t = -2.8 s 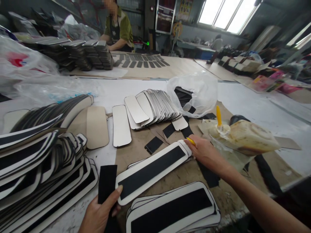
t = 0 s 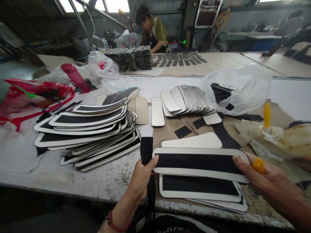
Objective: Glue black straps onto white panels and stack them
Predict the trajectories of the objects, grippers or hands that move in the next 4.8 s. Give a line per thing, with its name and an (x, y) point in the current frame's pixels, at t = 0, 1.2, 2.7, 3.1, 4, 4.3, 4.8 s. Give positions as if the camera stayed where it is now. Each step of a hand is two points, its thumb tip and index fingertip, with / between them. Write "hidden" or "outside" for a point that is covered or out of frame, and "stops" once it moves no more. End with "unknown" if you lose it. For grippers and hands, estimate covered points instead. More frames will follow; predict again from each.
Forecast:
yellow-handled glue brush: (259, 167) (255, 169) (263, 181) (245, 188) (271, 178) (253, 151) (189, 140)
bunch of black straps: (147, 159) (146, 158) (148, 164) (159, 172) (146, 155) (158, 145) (157, 145)
white panel with black strap: (200, 164) (196, 160) (201, 170) (198, 185) (193, 183) stops
left hand: (160, 156)/(160, 155) (160, 155)/(160, 153) (161, 164)/(158, 170) (167, 177)/(160, 182) (157, 158)/(151, 163) (167, 148)/(162, 151) (164, 148)/(162, 150)
right hand: (234, 159)/(238, 167) (232, 154)/(235, 164) (240, 169)/(250, 183) (233, 183)/(235, 176) (253, 170)/(250, 172) (254, 138)/(240, 149) (186, 133)/(188, 137)

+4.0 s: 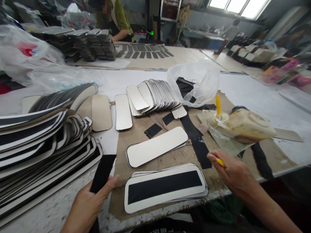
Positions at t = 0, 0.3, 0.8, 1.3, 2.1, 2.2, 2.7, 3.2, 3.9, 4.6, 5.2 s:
yellow-handled glue brush: (221, 162) (207, 145) (153, 144) (157, 142) (172, 146) (155, 153) (203, 136) (216, 150) (166, 146) (153, 173) (171, 177)
bunch of black straps: (103, 175) (120, 155) (120, 155) (121, 155) (120, 156) (119, 156) (118, 157) (106, 158) (120, 160) (119, 187) (124, 188)
left hand: (118, 174)/(114, 180) (131, 157)/(127, 161) (128, 158)/(127, 159) (128, 158)/(127, 161) (131, 158)/(128, 162) (131, 158)/(128, 163) (131, 157)/(127, 165) (116, 160)/(114, 172) (130, 161)/(128, 164) (132, 184)/(140, 188) (137, 185)/(143, 187)
right hand: (209, 160)/(208, 160) (206, 133)/(198, 144) (149, 137)/(153, 140) (153, 136)/(157, 141) (169, 140)/(170, 145) (160, 143)/(162, 148) (200, 133)/(199, 135) (198, 143)/(192, 150) (166, 136)/(162, 146) (129, 167)/(140, 176) (144, 164)/(156, 171)

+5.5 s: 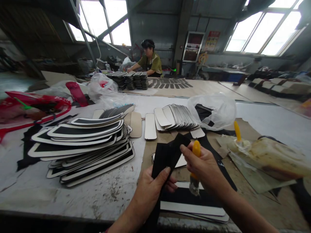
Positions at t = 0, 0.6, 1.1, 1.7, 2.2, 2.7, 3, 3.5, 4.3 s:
yellow-handled glue brush: (195, 168) (184, 153) (164, 153) (174, 154) (198, 147) (206, 147) (207, 149) (212, 145) (218, 156)
bunch of black straps: (160, 167) (141, 160) (147, 158) stops
black strap: (175, 152) (191, 165) (174, 163) (173, 162) (176, 157) (174, 157) (174, 158) (175, 159) (181, 152)
left hand: (173, 167)/(173, 176) (152, 163)/(149, 166) (156, 160)/(153, 161) (157, 158)/(154, 160) (157, 158)/(152, 165) (158, 159)/(151, 167) (159, 160)/(152, 167) (158, 160)/(151, 169) (155, 157)/(151, 158)
right hand: (180, 146)/(186, 153) (178, 156)/(185, 159) (160, 157)/(164, 159) (164, 158)/(168, 157) (192, 148)/(196, 150) (191, 148)/(196, 148) (191, 149)/(195, 149) (206, 143)/(208, 147) (203, 142)/(211, 148)

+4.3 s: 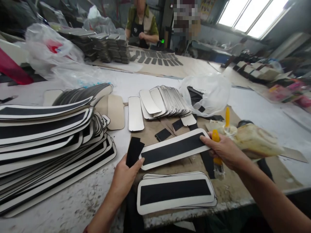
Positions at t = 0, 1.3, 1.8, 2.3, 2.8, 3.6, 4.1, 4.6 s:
yellow-handled glue brush: (217, 153) (247, 191) (246, 195) (245, 199) (244, 200) (243, 181) (242, 195) (241, 195)
bunch of black straps: (134, 155) (130, 167) (138, 169) (138, 171) (137, 173) (142, 171) (146, 170) (137, 188)
white panel: (175, 149) (187, 171) (196, 176) (196, 176) (188, 179) (181, 177) (192, 180) (189, 182)
black strap: (175, 149) (185, 169) (193, 172) (194, 174) (185, 177) (179, 176) (188, 179) (188, 181)
left hand: (144, 158)/(139, 156) (147, 169)/(143, 164) (151, 172)/(148, 167) (155, 172)/(152, 168) (155, 176)/(150, 173) unknown
right hand: (201, 137)/(209, 143) (230, 168)/(234, 175) unknown

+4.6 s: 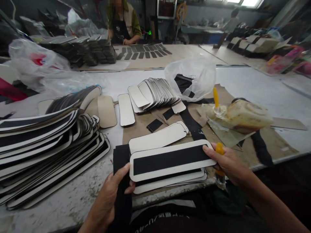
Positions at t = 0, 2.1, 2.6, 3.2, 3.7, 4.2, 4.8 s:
yellow-handled glue brush: (220, 164) (236, 95) (224, 103) (178, 134) (163, 135) (182, 128) (179, 131)
bunch of black straps: (122, 172) hidden hidden (121, 148) stops
white panel: (172, 161) (169, 175) stops
black strap: (172, 161) (169, 175) stops
right hand: (202, 148)/(205, 155) (239, 85)/(232, 96) (216, 102)/(218, 104) (187, 121)/(181, 128) (163, 127)/(163, 133) (180, 125)/(179, 126) (176, 127)/(174, 130)

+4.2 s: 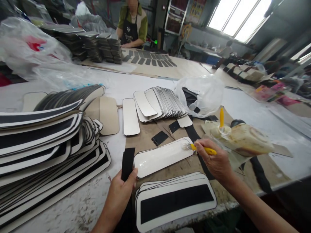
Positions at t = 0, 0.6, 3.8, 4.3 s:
yellow-handled glue brush: (199, 149) (202, 155) (271, 173) (160, 153)
black strap: hidden hidden (257, 216) (169, 167)
right hand: (197, 146)/(196, 146) (199, 151)/(195, 152) (245, 149)/(234, 153) (155, 160)/(161, 162)

